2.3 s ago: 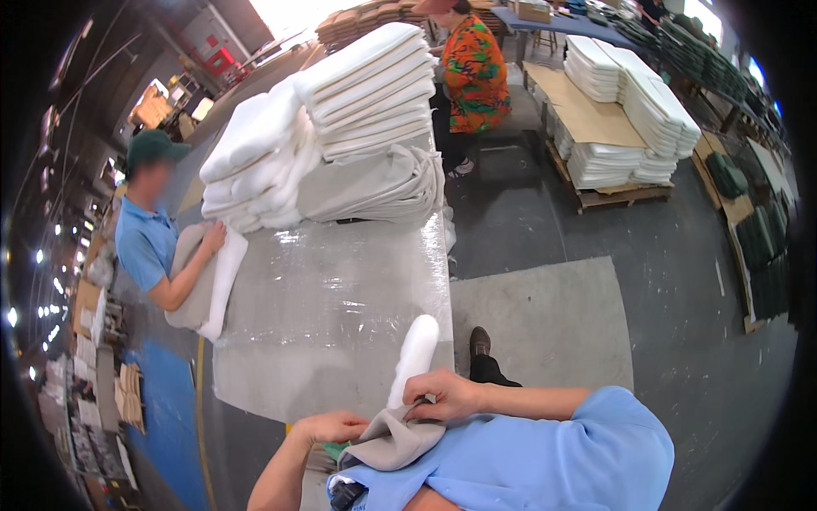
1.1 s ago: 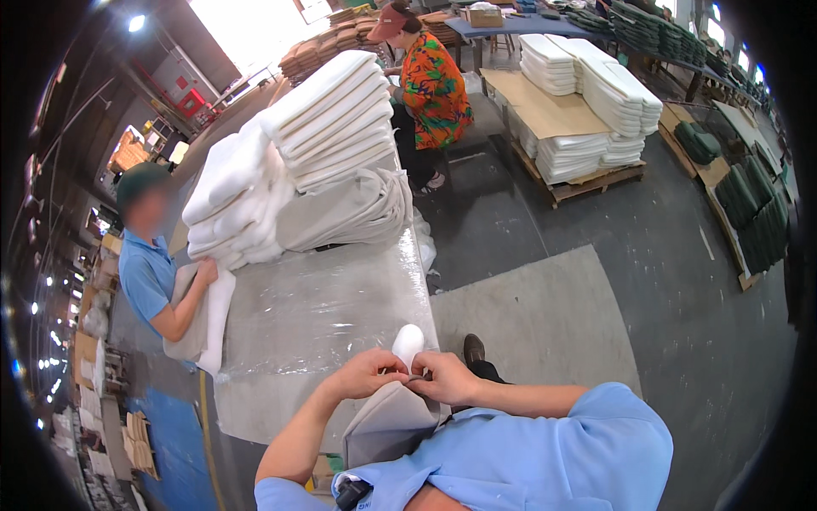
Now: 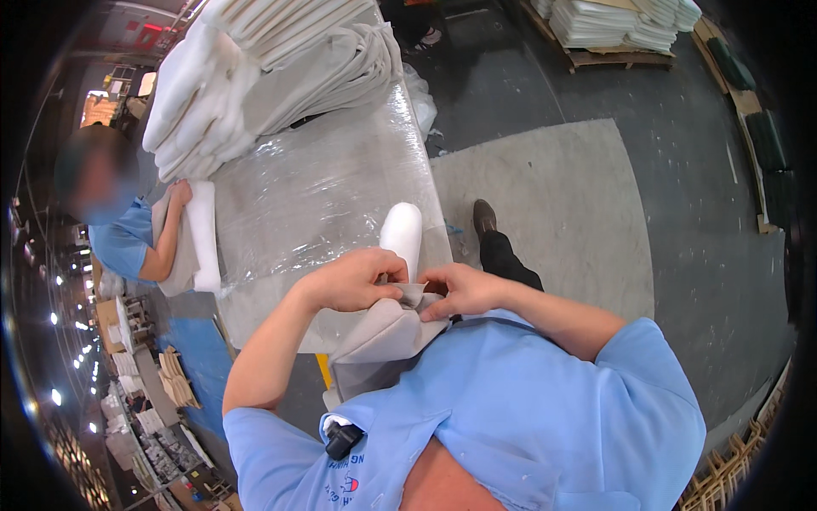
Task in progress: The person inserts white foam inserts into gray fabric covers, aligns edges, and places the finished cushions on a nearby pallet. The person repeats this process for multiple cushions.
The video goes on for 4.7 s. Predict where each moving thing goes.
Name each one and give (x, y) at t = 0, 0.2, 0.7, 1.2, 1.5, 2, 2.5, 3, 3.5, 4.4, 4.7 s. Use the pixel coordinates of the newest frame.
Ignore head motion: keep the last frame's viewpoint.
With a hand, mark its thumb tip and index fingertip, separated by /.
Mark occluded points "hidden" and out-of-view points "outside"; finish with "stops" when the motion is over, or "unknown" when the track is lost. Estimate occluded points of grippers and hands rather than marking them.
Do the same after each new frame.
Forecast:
gray fabric cushion cover: (380, 342) (382, 338) (382, 341) (378, 340) (374, 340) (368, 335) (364, 314) (370, 276) (380, 272) (429, 283) (452, 298)
white foam insert: (400, 243) (401, 239) (400, 238) (397, 236) (397, 236) (398, 232) (397, 223) (397, 199) (407, 214) hidden hidden
left hand: (399, 297)/(399, 287) (401, 295)/(401, 287) (414, 292)/(400, 290) (410, 286)/(403, 286) (405, 290)/(392, 288) (408, 280)/(392, 281) (405, 246)/(394, 236) (398, 215)/(394, 219) (406, 216)/(410, 226) (458, 209)/(449, 226) (459, 207)/(455, 219)
right hand: (423, 316)/(425, 303) (443, 322)/(438, 318) (420, 309)/(418, 280) (428, 301)/(431, 296) (420, 294)/(425, 286) (416, 285)/(420, 289) (410, 257)/(420, 253) (400, 214)/(401, 217) (407, 215)/(419, 228) (456, 212)/(451, 228) (465, 224)/(454, 227)

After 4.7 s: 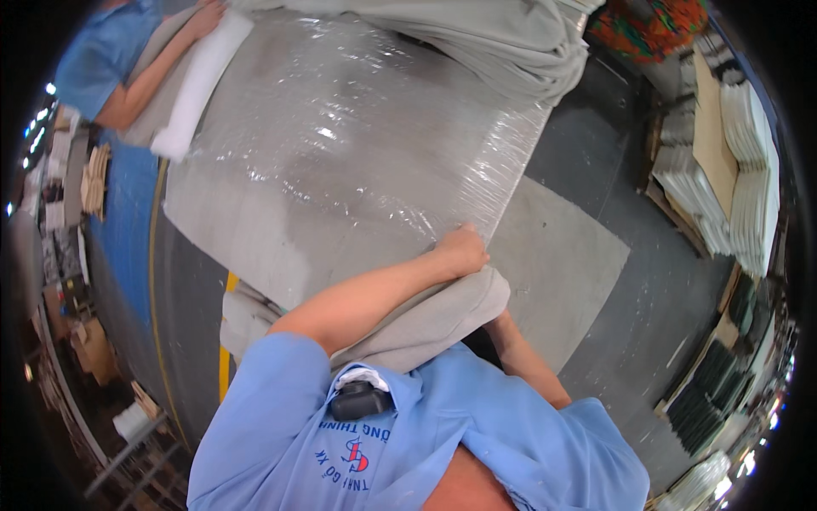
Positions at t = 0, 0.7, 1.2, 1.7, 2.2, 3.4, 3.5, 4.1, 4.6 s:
gray fabric cushion cover: (421, 326) (415, 320) (411, 321) (354, 333) (346, 231) (390, 334) (389, 338) (399, 344) (407, 346)
white foam insert: hidden (465, 260) (461, 257) (355, 233) (223, 206) (441, 258) (438, 265) (438, 275) (419, 283)
left hand: (486, 256)/(473, 258) (403, 261)/(397, 265) (363, 298)/(352, 301) (280, 303)/(291, 310) (304, 264)/(306, 247) (384, 298)/(382, 294) (383, 299)/(381, 296) (419, 291)/(411, 287) (410, 308)/(401, 309)
right hand: (478, 271)/(466, 263) (488, 272)/(471, 259) (502, 272)/(506, 243) (425, 325)/(405, 294) (418, 301)/(429, 261) (456, 307)/(473, 268) (453, 311)/(470, 273) (459, 300)/(450, 287) (443, 290)/(450, 289)

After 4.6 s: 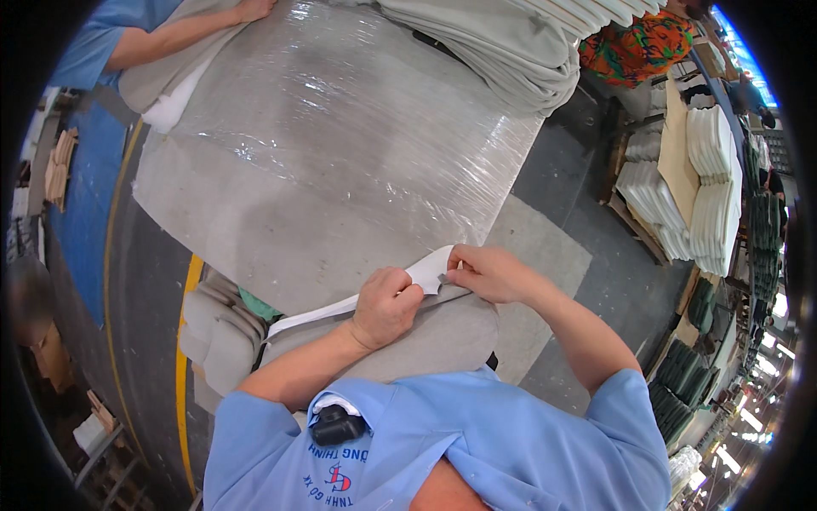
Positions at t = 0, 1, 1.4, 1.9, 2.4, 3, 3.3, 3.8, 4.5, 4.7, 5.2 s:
gray fabric cushion cover: (415, 339) (387, 313) (385, 303) (431, 308) (433, 331) (448, 329) (425, 330) (435, 315) (427, 310) stops
white foam insert: (428, 272) (447, 244) (456, 244) (485, 250) (469, 262) (474, 268) (459, 270) (469, 259) (463, 261) (467, 258) (470, 256)
left hand: (417, 298)/(411, 299) (409, 254)/(410, 253) (414, 243)/(420, 237) (458, 260)/(459, 253) (445, 279)/(434, 281) (454, 264)/(447, 266) (459, 255)/(450, 261) (456, 249)/(444, 255) (468, 246)/(458, 249) (464, 245)/(454, 245) (458, 240)/(447, 242)
right hand: (452, 279)/(457, 279) (452, 276)/(447, 265) (464, 276)/(455, 275) (503, 266)/(475, 262) (494, 265)/(461, 262) (472, 283)/(443, 285) (440, 286)/(422, 290) (481, 275)/(456, 277) (452, 275)/(446, 269) (462, 275)/(454, 271) (469, 284)/(458, 281)

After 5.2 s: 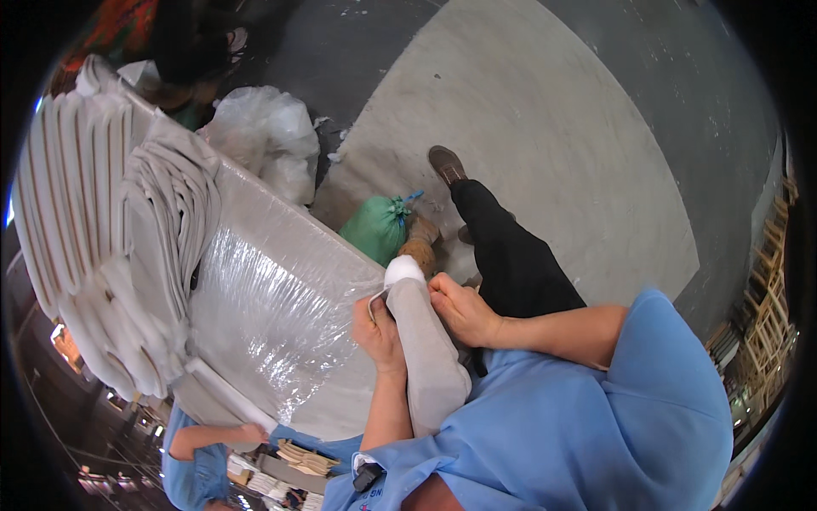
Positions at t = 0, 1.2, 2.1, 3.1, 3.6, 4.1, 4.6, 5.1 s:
gray fabric cushion cover: (429, 360) (449, 365) (489, 340) (481, 341) (477, 340) (487, 348) (465, 349) (460, 350)
white foam insert: (403, 271) (401, 306) hidden hidden hidden hidden hidden hidden
left hand: (376, 296)/(381, 296) (411, 309)/(405, 311) (452, 247)/(451, 258) (442, 260)/(430, 265) (437, 256)/(430, 255) (470, 245)/(483, 257) (425, 247)/(448, 258) (383, 266)/(385, 235)
right hand: (431, 294)/(430, 291) (414, 285)/(414, 283) (462, 241)/(474, 247) (454, 248)/(462, 252) (454, 266)/(455, 268) (459, 255)/(459, 265) (486, 219)/(473, 232) (451, 258)/(427, 280)

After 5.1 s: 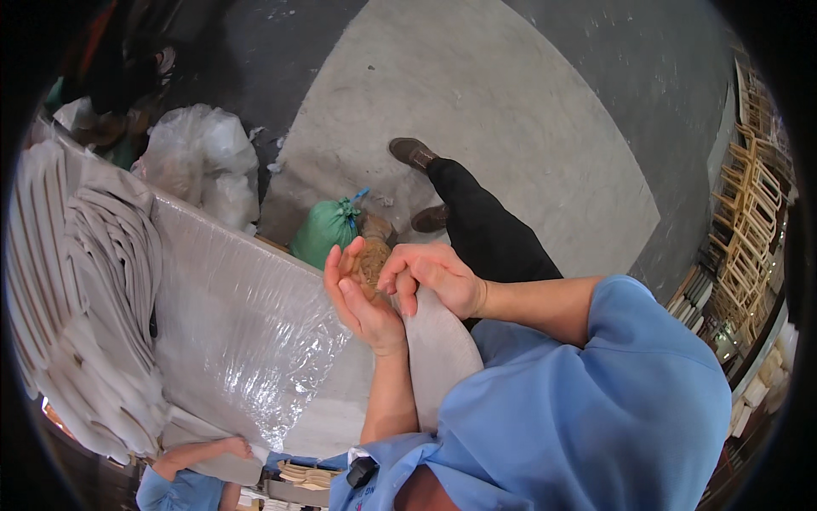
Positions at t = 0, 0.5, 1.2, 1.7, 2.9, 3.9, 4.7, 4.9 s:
gray fabric cushion cover: (440, 358) (433, 355) (418, 343) (427, 316) (429, 412) (380, 400) (399, 370) (408, 379)
white foam insert: hidden hidden hidden hidden hidden (337, 307) (388, 256) hidden
left hand: (340, 280)/(336, 246) (385, 355)/(375, 325) (379, 340)/(379, 317) (388, 318)/(386, 297) (406, 417)/(404, 407) (399, 450)/(369, 441) (419, 246)/(416, 250) (434, 232)/(414, 243)
right hand: (412, 262)/(390, 288) (381, 248)/(374, 283) (388, 227)/(368, 262) (379, 215)/(381, 264) (477, 378)/(438, 402) (377, 325)/(367, 287) (414, 280)/(407, 288) (417, 276)/(408, 285)

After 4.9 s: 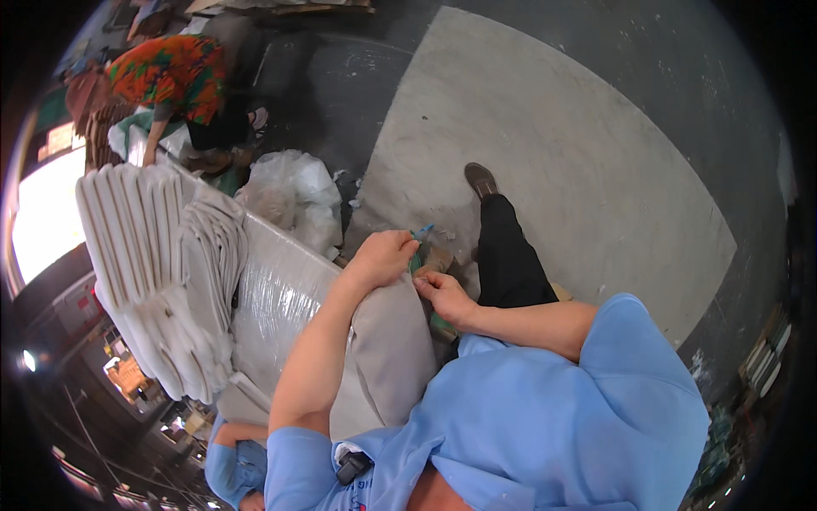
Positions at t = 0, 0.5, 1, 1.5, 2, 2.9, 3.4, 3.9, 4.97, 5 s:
gray fabric cushion cover: (389, 355) (386, 352) (394, 349) (430, 327) (439, 320) (459, 319) (434, 325) (413, 312) stops
left hand: (412, 241)/(404, 250) (412, 260)/(396, 259) (420, 266)/(414, 268) (443, 246)/(438, 253) (429, 247)/(427, 258) (427, 253)/(427, 260) (415, 255)/(414, 264) (346, 245)/(356, 236) (386, 228)/(394, 212) (377, 227)/(382, 210)
right hand: (412, 277)/(409, 286) (416, 270)/(418, 283) (425, 268)/(425, 282) (449, 255)/(445, 264) (429, 253)/(424, 257) (425, 248)/(435, 258) (414, 222)/(404, 235) (395, 225)/(394, 255) (396, 238)/(396, 258) (397, 234)/(398, 255)

